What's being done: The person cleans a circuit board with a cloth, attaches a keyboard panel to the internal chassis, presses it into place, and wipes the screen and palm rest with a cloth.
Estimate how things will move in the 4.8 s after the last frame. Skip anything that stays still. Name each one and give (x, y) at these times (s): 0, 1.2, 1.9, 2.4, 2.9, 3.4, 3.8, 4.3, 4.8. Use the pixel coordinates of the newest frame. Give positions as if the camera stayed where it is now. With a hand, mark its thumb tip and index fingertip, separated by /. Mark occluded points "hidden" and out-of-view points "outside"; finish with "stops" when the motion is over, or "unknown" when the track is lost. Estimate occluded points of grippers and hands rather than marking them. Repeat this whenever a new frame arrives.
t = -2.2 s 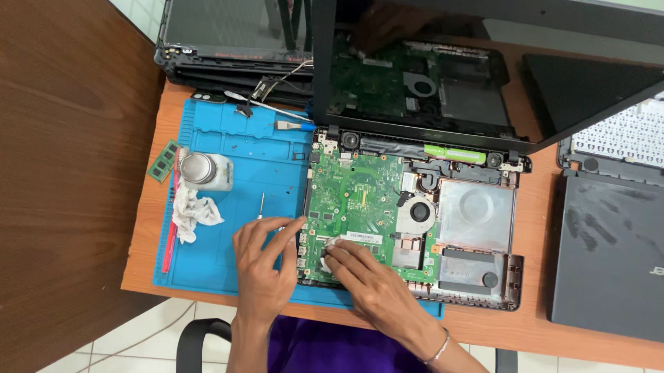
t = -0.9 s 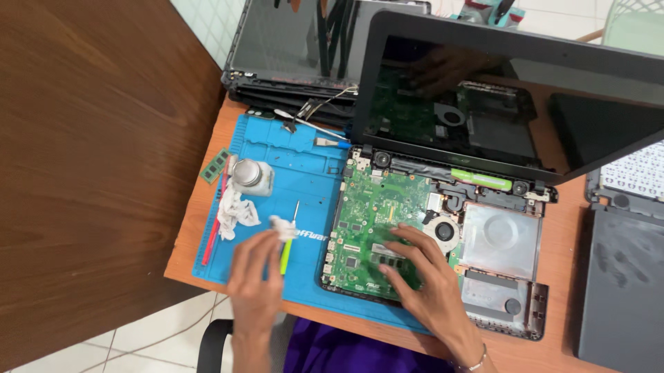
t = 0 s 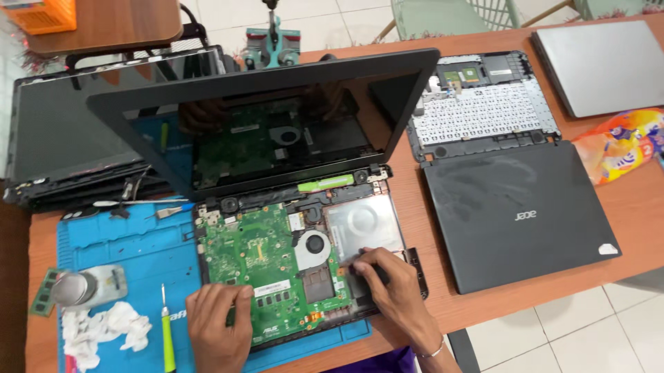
gold laptop keyboard panel with black underside: (481, 105) (481, 105) (481, 105) (438, 85) (436, 94) (446, 97) (470, 133) (449, 178) (435, 210)
left hand: (250, 285)/(244, 290) (407, 174)/(406, 158) (458, 80)/(445, 66) (431, 77)/(406, 63) (414, 80)/(388, 74) (418, 75)/(399, 74) (426, 99)/(415, 98) (398, 147)/(393, 141) (361, 215)/(347, 199)
right hand: (357, 262)/(359, 258) (471, 165)/(461, 154) (554, 39)/(547, 37) (525, 61)/(542, 43) (524, 61)/(532, 57) (556, 65)/(551, 68) (584, 106)/(574, 108) (562, 154)/(551, 160) (544, 193)/(533, 187)

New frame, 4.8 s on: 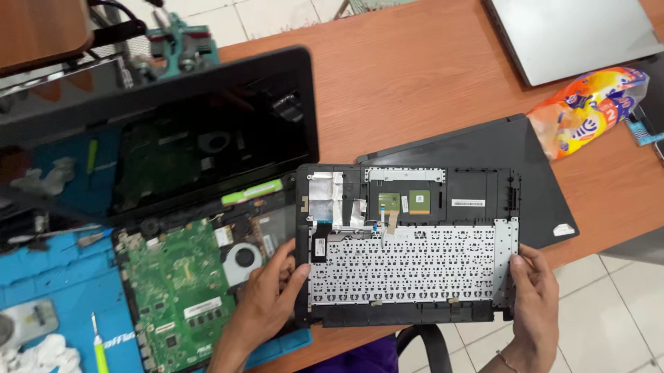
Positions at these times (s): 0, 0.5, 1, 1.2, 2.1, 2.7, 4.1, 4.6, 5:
gold laptop keyboard panel with black underside: (408, 246) (363, 236) (336, 237) (332, 239) (327, 212) (316, 210) (322, 210) stops
left hand: (304, 269)/(299, 243) (251, 301)/(241, 278) (208, 318)/(189, 313) (201, 318)/(182, 316) (187, 306)/(171, 296) (184, 311)/(158, 294) (245, 350)/(249, 351) (237, 352)/(250, 342) (199, 355)/(208, 343)
right hand: (516, 259)/(510, 247) (468, 256)/(465, 245) (434, 266)/(445, 239) (424, 272)/(446, 238) (412, 265)/(437, 234) (400, 259)/(412, 229) (393, 255)/(403, 227) stops

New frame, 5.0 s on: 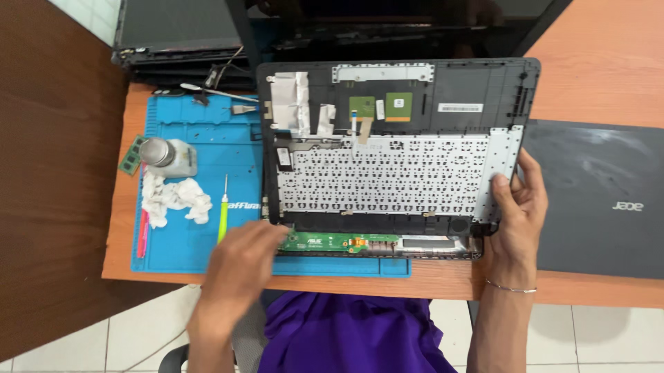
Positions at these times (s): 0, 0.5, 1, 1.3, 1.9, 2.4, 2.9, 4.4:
gold laptop keyboard panel with black underside: (392, 152) (402, 151) (398, 151) (408, 150) (435, 179) (419, 206) (409, 209) (385, 225)
left hand: (273, 241)/(283, 231) (178, 240)/(181, 230) (277, 198)/(264, 169) (273, 194)/(258, 174) (275, 180)/(261, 174) (295, 193)/(266, 177) (281, 182)/(264, 177) (257, 185)/(260, 176)
right hand: (495, 175)/(511, 146) (497, 173)/(511, 146) (509, 175)/(520, 151) (522, 177)/(533, 165) (589, 182)/(597, 137) (618, 204)/(586, 140) (605, 215)/(550, 159) (533, 211)/(508, 167)

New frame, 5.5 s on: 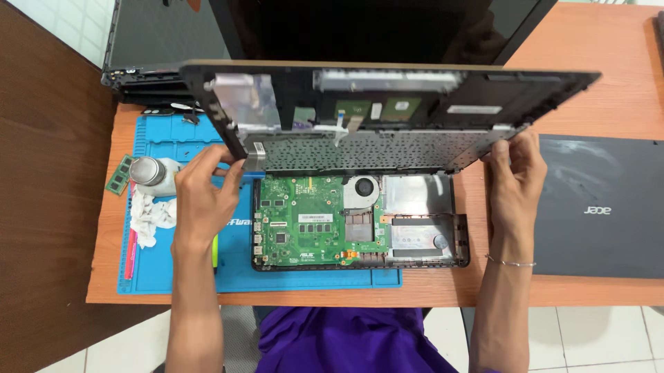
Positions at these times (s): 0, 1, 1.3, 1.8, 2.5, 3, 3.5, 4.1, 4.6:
gold laptop keyboard panel with black underside: (379, 130) (384, 125) (391, 119) (386, 119) (388, 130) (389, 149) (390, 162) (377, 190) (363, 210)
left hand: (243, 161)/(236, 156) (254, 162)/(251, 149) (226, 139)/(226, 126) (266, 180)/(268, 168) (245, 181)/(257, 178) (244, 190)/(257, 192) (257, 199)/(257, 195) (257, 213)/(256, 193) (253, 210)/(255, 193)
right hand: (497, 138)/(492, 146) (492, 137)/(498, 123) (494, 135)/(500, 123) (495, 130)/(501, 119) (495, 143)/(503, 123) (496, 150)/(501, 133) (500, 162)/(487, 140) (533, 186)/(477, 170) (491, 189)/(492, 197)

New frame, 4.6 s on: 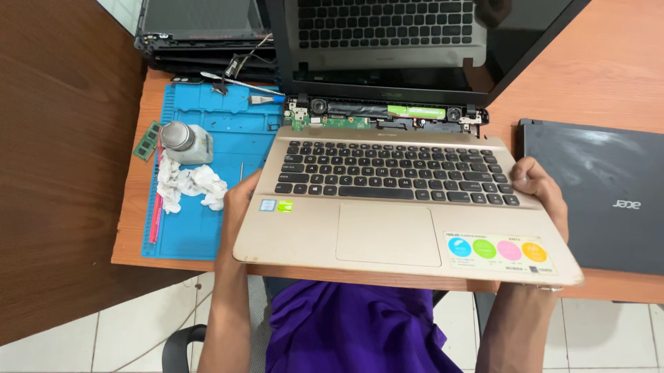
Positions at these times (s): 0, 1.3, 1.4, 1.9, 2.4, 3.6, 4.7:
gold laptop keyboard panel with black underside: (392, 197) (405, 149) (405, 148) (404, 159) (401, 165) (402, 161) (395, 173)
left hand: (280, 190)/(282, 174) (280, 175)/(281, 152) (285, 172)/(283, 150) (282, 194)/(281, 184) (285, 204)/(282, 189) (283, 200)/(286, 181) (279, 210)/(286, 176)
right hand: (527, 183)/(527, 190) (541, 169)/(523, 130) (527, 157)/(522, 136) (513, 160)/(526, 150) (512, 161)/(520, 157) (504, 174)/(514, 156) (503, 182)/(510, 164)

